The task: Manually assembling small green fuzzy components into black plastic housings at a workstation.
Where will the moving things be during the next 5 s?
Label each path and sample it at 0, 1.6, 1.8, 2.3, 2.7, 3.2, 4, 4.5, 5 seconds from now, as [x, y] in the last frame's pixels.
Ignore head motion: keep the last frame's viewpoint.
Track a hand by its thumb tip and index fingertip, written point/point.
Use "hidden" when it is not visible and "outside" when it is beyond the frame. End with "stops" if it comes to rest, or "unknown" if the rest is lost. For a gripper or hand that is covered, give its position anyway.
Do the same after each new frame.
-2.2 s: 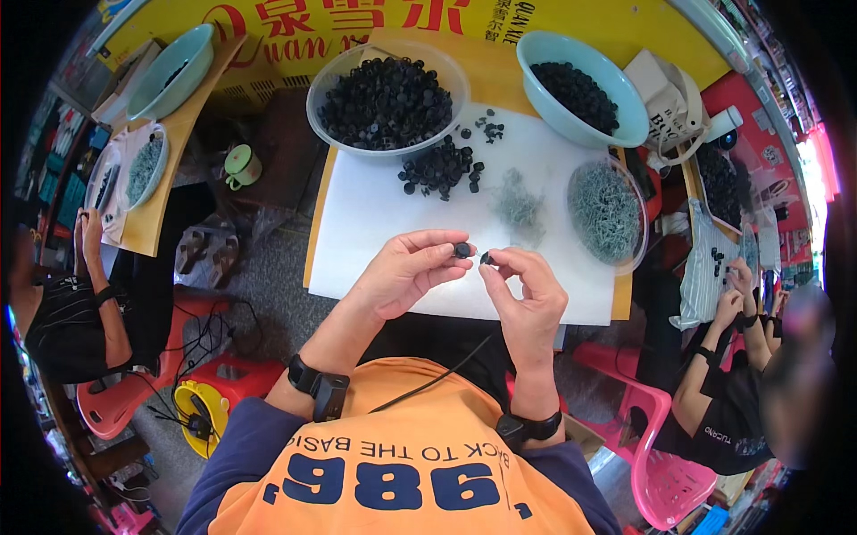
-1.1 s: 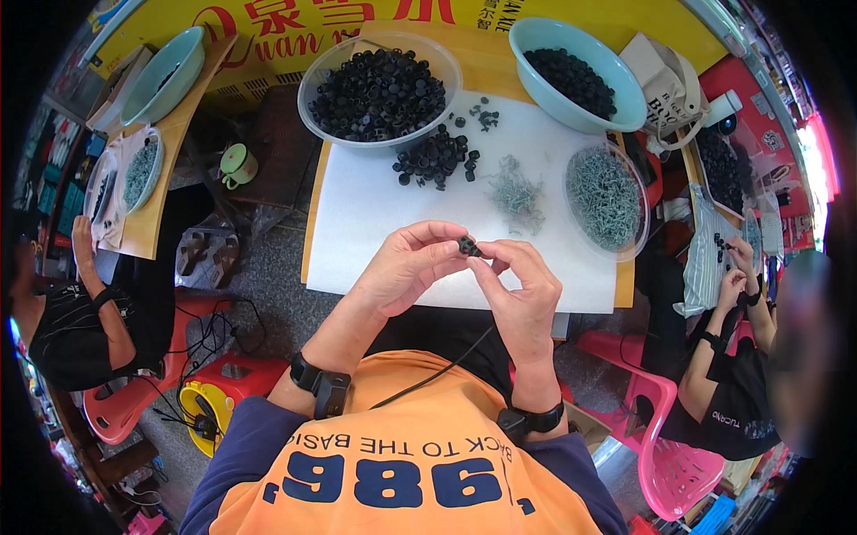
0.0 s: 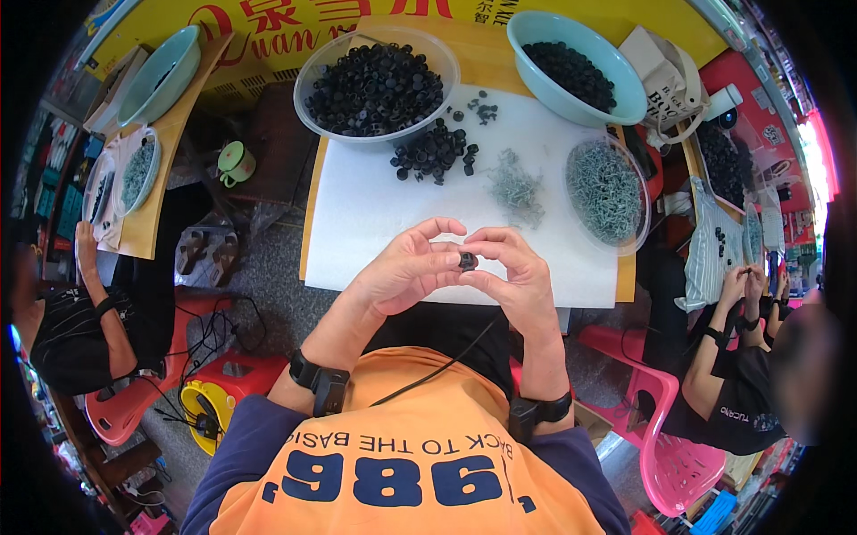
black plastic housing: [467, 261] [464, 275] [463, 268] [516, 161] hidden hidden hidden hidden hidden
small black plastic insert: hidden hidden hidden hidden hidden hidden [523, 249] [526, 250] [496, 240]
small green wire spring: hidden hidden hidden hidden hidden hidden hidden [494, 177] [490, 237]
left hand: [454, 253]/[461, 226] [452, 271]/[457, 248] [454, 264]/[460, 247] [421, 216]/[431, 210] [408, 216]/[415, 207] [409, 211]/[413, 203] [473, 165]/[479, 167] [478, 175]/[483, 167] [479, 235]/[484, 231]
right hand: [463, 275]/[465, 245] [454, 281]/[457, 263] [455, 280]/[460, 262] [516, 171]/[512, 161] [477, 153]/[485, 145] [450, 214]/[452, 199] [526, 253]/[525, 234] [531, 254]/[530, 236] [502, 248]/[498, 225]

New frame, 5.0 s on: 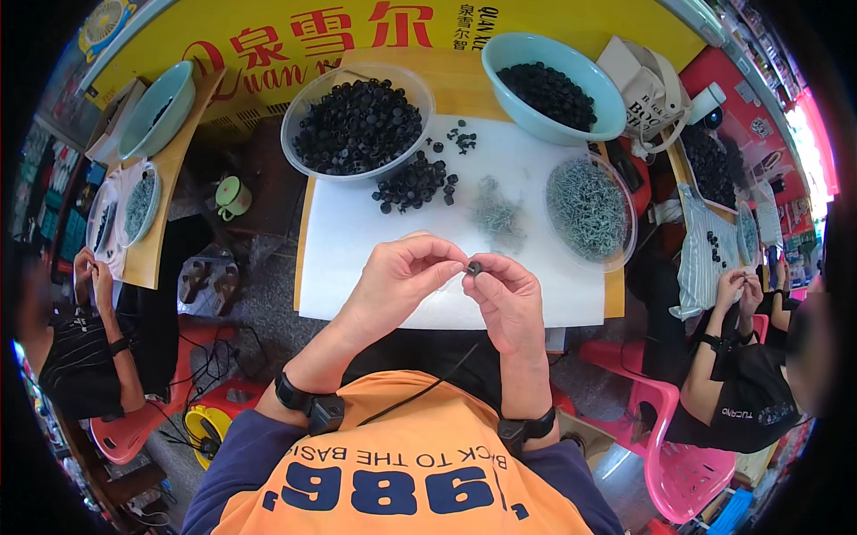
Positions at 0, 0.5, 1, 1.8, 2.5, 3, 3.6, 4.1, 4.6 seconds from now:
small black plastic insert: [474, 267] [475, 265] [474, 262] [456, 276] [456, 280] [450, 283] [447, 284] [462, 276] [457, 271]
small green wire spring: [466, 266] [466, 264] hidden hidden [449, 279] [441, 282] [443, 286] hidden hidden
left hand: [455, 265]/[461, 260] [455, 262]/[457, 256] [460, 259]/[467, 257] [446, 271]/[451, 268] [437, 271]/[443, 274] [430, 273]/[436, 280] [434, 281]/[437, 281] [392, 227]/[391, 221] [388, 224]/[385, 209]
right hand: [480, 275]/[475, 253] [475, 274]/[476, 254] [473, 273]/[476, 255] [459, 281]/[461, 263] [458, 285]/[459, 268] [450, 289]/[452, 272] [451, 291]/[452, 275] [460, 284]/[462, 269] [456, 279]/[458, 263]

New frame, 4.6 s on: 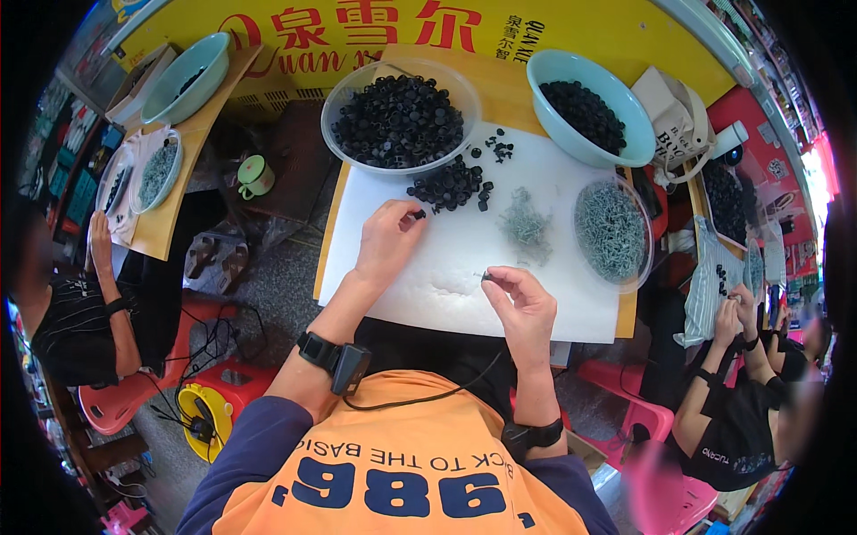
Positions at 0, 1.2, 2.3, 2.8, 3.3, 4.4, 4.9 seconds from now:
black plastic housing: [419, 214] [459, 266] [461, 272] [463, 274] [463, 287] [466, 291] [486, 280]
left hand: [419, 222]/[417, 207] [444, 267]/[458, 251] [448, 271]/[461, 260] [450, 272]/[462, 261] [452, 281]/[459, 259] [457, 289]/[468, 266] [479, 293]/[490, 269]
right hand: [485, 284]/[488, 269] [476, 280]/[483, 266] [469, 284]/[476, 269] [464, 287]/[474, 269] [458, 300]/[458, 273] [457, 301]/[459, 281] [493, 281]/[481, 275]

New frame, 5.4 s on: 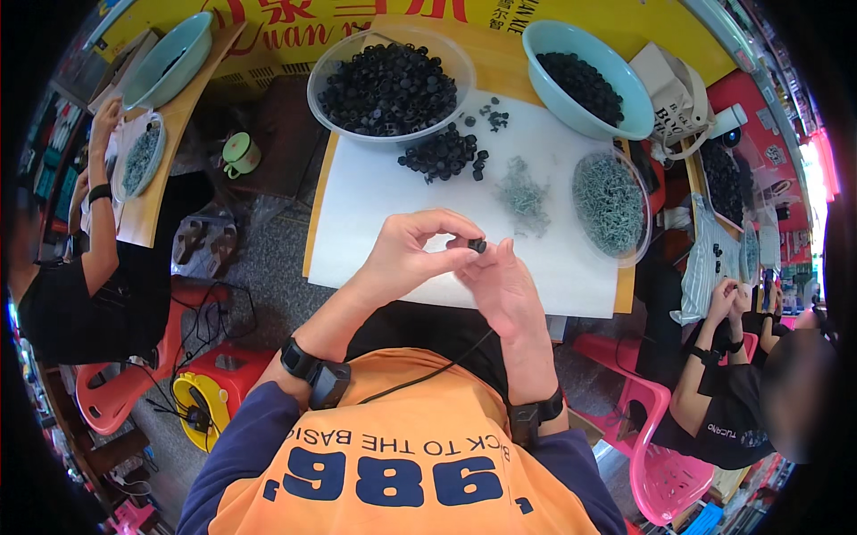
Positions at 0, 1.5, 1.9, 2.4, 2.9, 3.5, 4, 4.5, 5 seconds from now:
black plastic housing: [477, 245] [474, 250] [473, 251] [473, 257] [470, 272] [471, 263] [474, 250] [461, 245] [458, 245]
left hand: [468, 256]/[475, 236] [463, 247]/[472, 240] [466, 252]/[474, 243] [460, 249]/[471, 244] [460, 262]/[472, 262] [463, 264]/[471, 253] [467, 259]/[477, 236] [455, 250]/[458, 237] [449, 255]/[452, 248]
right hand: [497, 243]/[471, 240] [474, 261]/[483, 241] [473, 263]/[479, 241] [473, 265]/[480, 249] [479, 273]/[474, 248] [473, 274]/[475, 248] [470, 264]/[485, 232] [457, 256]/[468, 241] [450, 261]/[462, 269]

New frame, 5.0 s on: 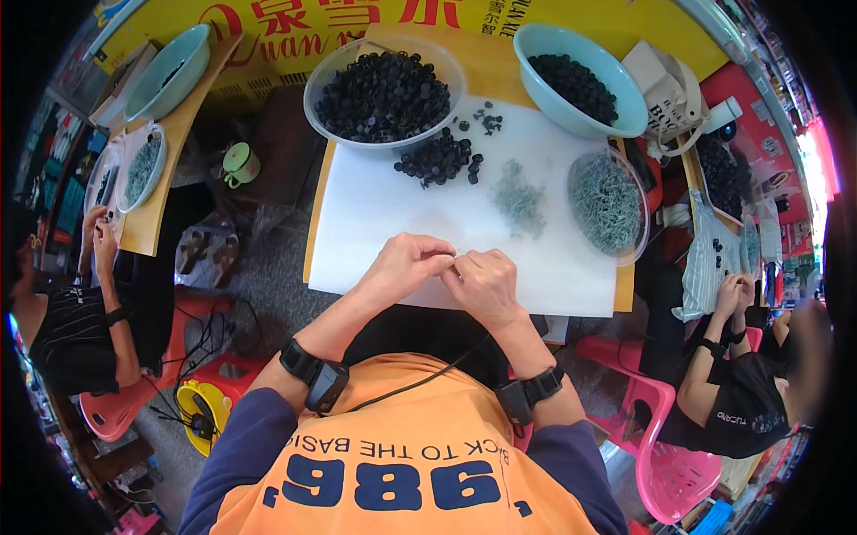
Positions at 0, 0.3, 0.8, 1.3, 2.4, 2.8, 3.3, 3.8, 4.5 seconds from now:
black plastic housing: [453, 248] [452, 249] [459, 245] [458, 251] [465, 256] [459, 256] [461, 256] [459, 276] [495, 284]
left hand: [445, 258]/[448, 251] [442, 246]/[449, 241] [444, 250]/[453, 231] [443, 244]/[456, 237] [451, 265]/[461, 243] [450, 254]/[462, 244] [448, 247]/[462, 245] [449, 263]/[460, 266] [386, 208]/[413, 236]
right hand: [446, 264]/[459, 271] [451, 254]/[459, 261] [457, 255]/[462, 234] [460, 261]/[466, 240] [465, 268]/[476, 252] [460, 266]/[465, 246] [460, 265]/[469, 255] [460, 289]/[451, 258] [481, 301]/[482, 277]

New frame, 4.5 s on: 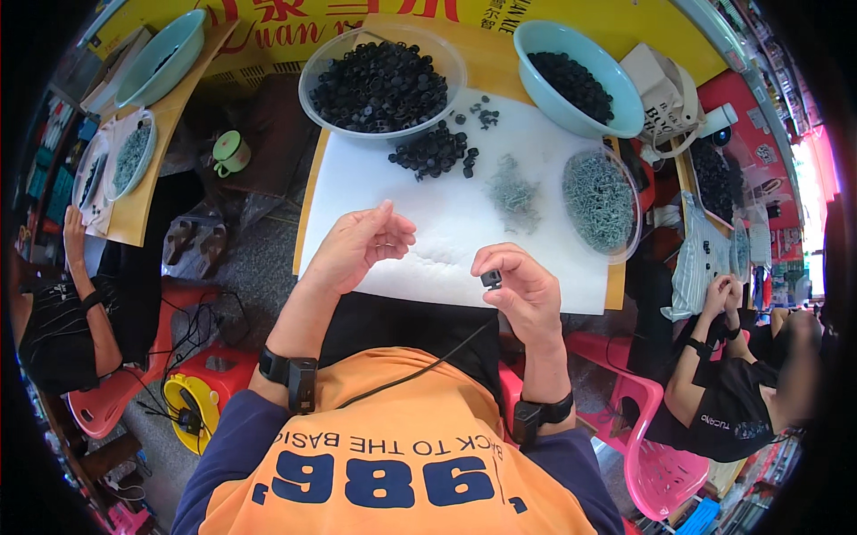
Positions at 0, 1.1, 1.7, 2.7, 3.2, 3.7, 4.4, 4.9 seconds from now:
black plastic housing: [491, 278] [547, 205] [495, 273] hidden hidden hidden hidden hidden
small black plastic insert: hidden hidden hidden hidden [430, 192] [570, 261] [558, 259] [548, 258]
left hand: [381, 199]/[408, 228] [391, 210]/[399, 218] [421, 216]/[428, 204] [378, 196]/[379, 196] [379, 198]/[381, 195] [469, 222]/[471, 215] [472, 211]/[473, 204] [496, 215]/[494, 212]
right hand: [478, 296]/[478, 271] [565, 218]/[529, 197] [476, 294]/[481, 256] [483, 156]/[478, 140] [432, 202]/[428, 187] [570, 267]/[574, 250] [560, 263]/[561, 248] [549, 262]/[550, 247]

